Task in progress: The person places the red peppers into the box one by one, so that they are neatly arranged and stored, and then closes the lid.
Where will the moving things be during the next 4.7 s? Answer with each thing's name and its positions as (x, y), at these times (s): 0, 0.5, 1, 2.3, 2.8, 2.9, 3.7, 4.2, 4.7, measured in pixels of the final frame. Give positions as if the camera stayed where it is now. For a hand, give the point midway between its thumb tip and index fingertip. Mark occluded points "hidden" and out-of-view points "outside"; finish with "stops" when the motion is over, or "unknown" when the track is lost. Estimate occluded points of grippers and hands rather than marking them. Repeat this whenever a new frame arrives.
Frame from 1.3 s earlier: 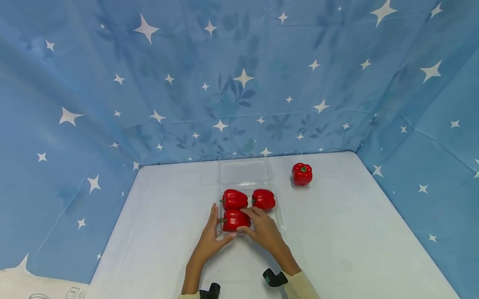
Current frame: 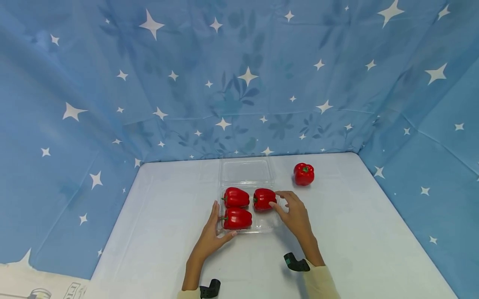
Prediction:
red bell pepper: (304, 174) (304, 174) (304, 174) (307, 176) (306, 178) (304, 179) (290, 187) (279, 198) (271, 207)
right hand: (277, 200) (306, 187) (312, 178) (313, 172) (314, 171) (314, 172) (301, 184) (288, 197) (279, 206)

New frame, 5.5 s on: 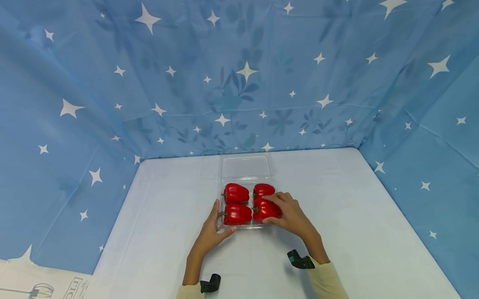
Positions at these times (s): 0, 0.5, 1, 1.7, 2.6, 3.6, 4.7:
right hand: (267, 211) (266, 213) (265, 214) (267, 211) (278, 205) (284, 170) (280, 164)

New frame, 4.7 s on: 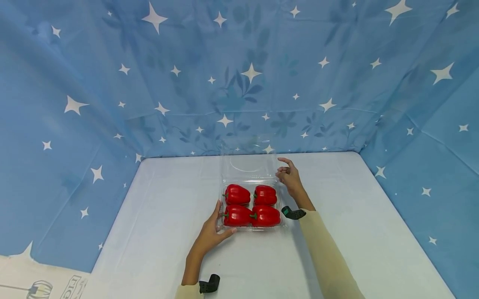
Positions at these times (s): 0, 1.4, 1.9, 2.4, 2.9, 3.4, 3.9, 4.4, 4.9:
clear plastic box with hinged lid: (250, 189) (251, 200) (251, 205) stops
left hand: (231, 215) (231, 216) (218, 213) (223, 218) (221, 217) (225, 230) stops
right hand: (282, 166) (289, 185) (287, 197) (289, 201) (292, 214) (289, 227) stops

